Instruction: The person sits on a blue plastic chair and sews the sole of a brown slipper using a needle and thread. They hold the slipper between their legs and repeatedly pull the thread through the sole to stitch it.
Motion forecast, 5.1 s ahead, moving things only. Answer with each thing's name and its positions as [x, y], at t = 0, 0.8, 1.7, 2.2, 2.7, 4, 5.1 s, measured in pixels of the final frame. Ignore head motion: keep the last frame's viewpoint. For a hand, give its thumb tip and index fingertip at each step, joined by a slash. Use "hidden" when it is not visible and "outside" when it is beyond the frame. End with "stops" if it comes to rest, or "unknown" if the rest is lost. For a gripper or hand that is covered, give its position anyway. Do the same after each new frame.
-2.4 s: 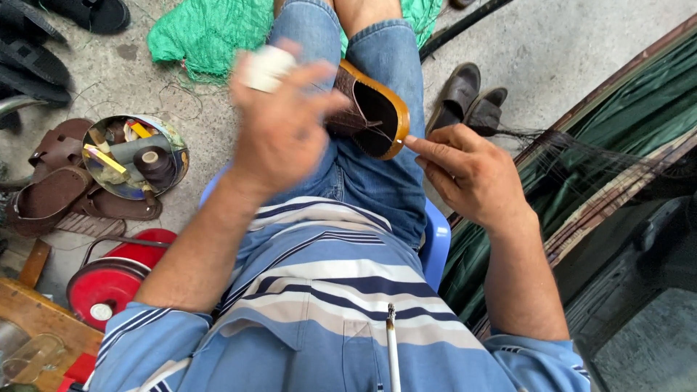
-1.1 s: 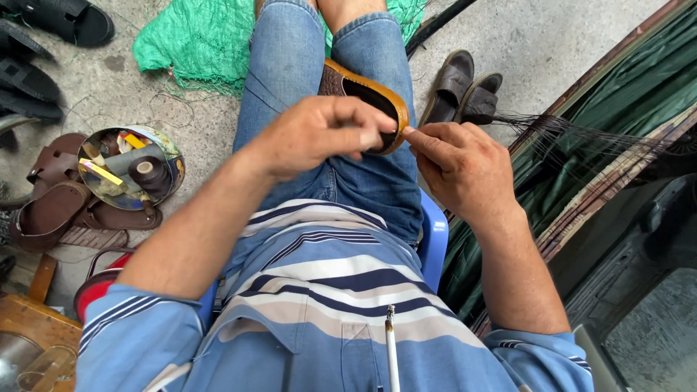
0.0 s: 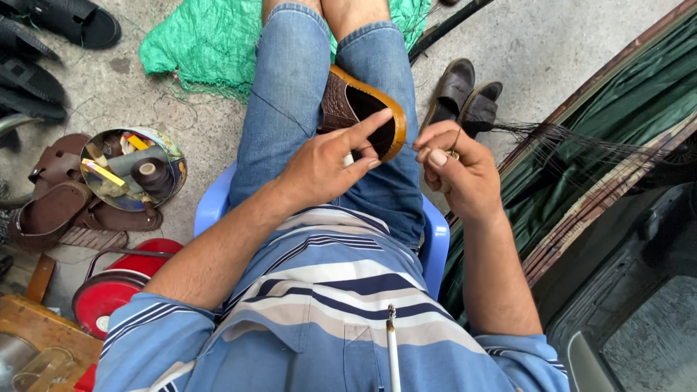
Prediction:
brown slipper with tan sole: [363, 112] [359, 111] [356, 102] [356, 111] [359, 103] [362, 93] [357, 100]
stitching awl with brass handle: [449, 159] [425, 148] [438, 158] [424, 144] [427, 141] [435, 144] [401, 149]
dark sewing thread: [428, 142] [370, 146] [400, 150] [364, 120] [375, 124] [390, 126] [368, 127]
left hand: [370, 161]/[385, 109] [348, 160]/[353, 158] [392, 163]/[397, 125] [258, 76]/[252, 39] [392, 146]/[391, 137] [385, 127]/[402, 100] [367, 151]/[373, 98]
right hand: [425, 158]/[416, 158] [404, 140]/[405, 120] [407, 155]/[411, 151] [424, 151]/[399, 130] [426, 150]/[408, 127] [421, 147]/[411, 132] [386, 148]/[376, 137]

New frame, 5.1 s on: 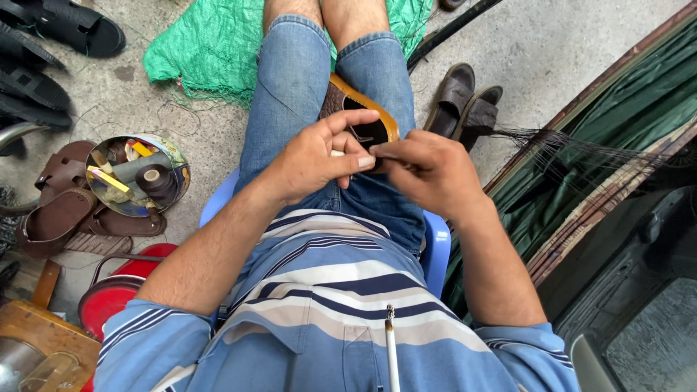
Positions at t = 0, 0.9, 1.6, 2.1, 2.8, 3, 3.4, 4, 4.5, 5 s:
stitching awl with brass handle: [401, 161] [435, 147] [422, 166] [425, 154] [410, 173] [412, 171] [418, 162] [419, 169] [413, 167] [431, 163]
dark sewing thread: [368, 139] [361, 169] [389, 164] [386, 155] [274, 114] [281, 133] [284, 129] [371, 143] [285, 131] [392, 156]
left hand: [367, 162]/[372, 110] [339, 196]/[351, 205] [383, 175]/[375, 127] [377, 174]/[376, 137] [362, 173]/[362, 152] [373, 169]/[375, 161] [386, 162]/[391, 158] [357, 169]/[357, 166] [374, 161]/[396, 141] [368, 159]/[389, 136]
right hand: [386, 160]/[375, 149] [407, 148]/[405, 143] [398, 155]/[399, 155] [394, 158]/[399, 154] [405, 174]/[387, 158] [411, 173]/[391, 158] [417, 170]/[398, 150] [410, 169]/[394, 156] [407, 174]/[392, 156] [402, 163]/[401, 157]

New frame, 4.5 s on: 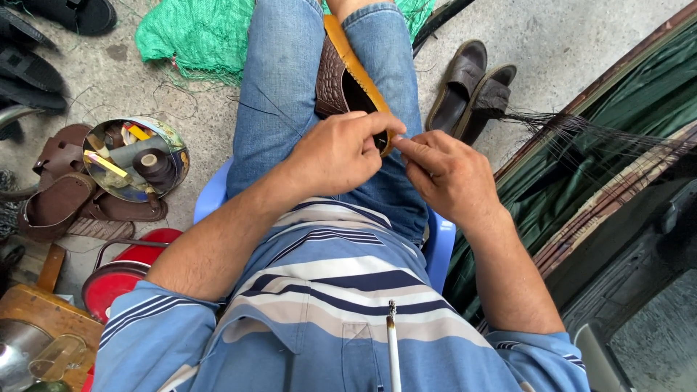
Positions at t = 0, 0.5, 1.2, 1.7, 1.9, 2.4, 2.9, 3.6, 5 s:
stitching awl with brass handle: [418, 156] [438, 151] [593, 132] [424, 148] [426, 154] [435, 133] [417, 152] [416, 151] [420, 177]
dark sewing thread: [281, 115] [396, 144] [414, 136] [385, 148] [385, 151] [352, 124] [283, 108] [276, 128] [382, 169]
left hand: [377, 149]/[401, 128] [370, 147]/[393, 122] [347, 145]/[358, 135] [332, 191]/[346, 180] [367, 153]/[377, 137] [265, 78]/[278, 88] [375, 158]/[377, 141] [383, 152]/[387, 147] [360, 161]/[382, 144]
right hand: [412, 164]/[396, 144] [406, 151]/[406, 145] [629, 91]/[636, 81] [398, 149]/[394, 144] [392, 154]/[390, 148] [420, 138]/[406, 119] [413, 153]/[392, 140] [403, 151]/[391, 141] [397, 178]/[395, 161]

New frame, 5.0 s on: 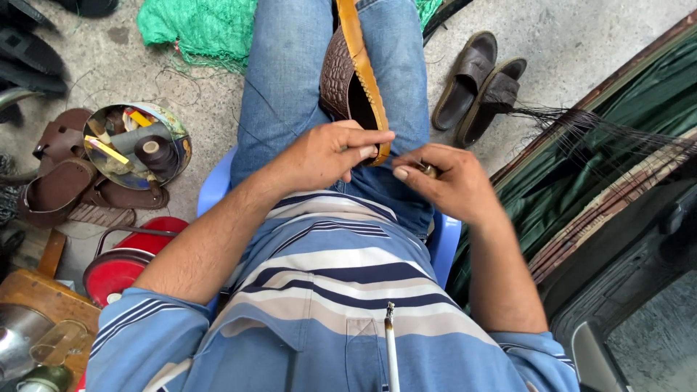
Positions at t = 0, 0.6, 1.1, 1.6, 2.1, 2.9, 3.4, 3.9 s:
stitching awl with brass handle: [427, 170] [420, 164] [395, 173] [540, 135] [421, 161] [412, 163] [414, 164] [417, 159]
dark sewing thread: [388, 161] [384, 166] [364, 171] [371, 155] [381, 162] [276, 110] [278, 126] [278, 123]
left hand: [366, 152]/[389, 135] [353, 173]/[366, 121] [359, 180]/[363, 124] [338, 164]/[348, 152] [364, 176]/[367, 140] [218, 80]/[215, 66] [376, 160]/[379, 156] [381, 159]/[384, 156]
right hand: [404, 171]/[402, 153] [402, 162]/[394, 162] [370, 171]/[363, 160] [520, 118]/[536, 96] [393, 161]/[392, 154] [410, 165]/[385, 148] [408, 169]/[390, 151] [401, 162]/[391, 151]

